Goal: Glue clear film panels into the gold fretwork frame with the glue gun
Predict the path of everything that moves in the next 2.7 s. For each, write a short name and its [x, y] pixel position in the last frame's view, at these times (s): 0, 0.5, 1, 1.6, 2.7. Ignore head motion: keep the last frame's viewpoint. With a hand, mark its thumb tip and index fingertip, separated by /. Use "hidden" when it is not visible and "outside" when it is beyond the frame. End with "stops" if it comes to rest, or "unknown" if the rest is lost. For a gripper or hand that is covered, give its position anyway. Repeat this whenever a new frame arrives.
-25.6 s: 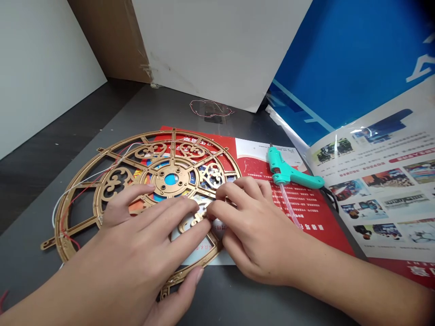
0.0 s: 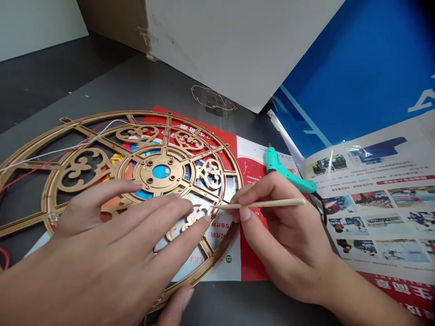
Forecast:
thin wooden stick: [260, 205] [261, 207] [269, 204] [272, 208] [275, 207]
right hand: [237, 208]/[242, 218] [239, 211]/[243, 219] [244, 208]/[253, 220] [243, 212]/[256, 225] [246, 212]/[264, 226]

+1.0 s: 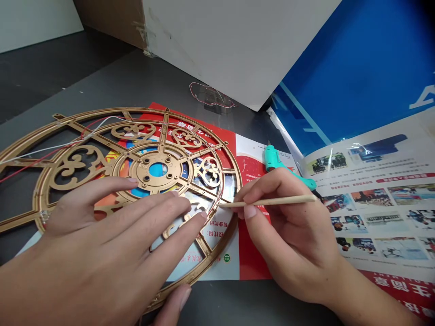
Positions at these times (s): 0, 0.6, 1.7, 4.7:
thin wooden stick: [267, 202] [270, 206] [273, 205] [248, 201]
right hand: [242, 206]/[251, 218] [241, 210]/[253, 224] [244, 211]/[262, 225] [221, 212]/[215, 227]

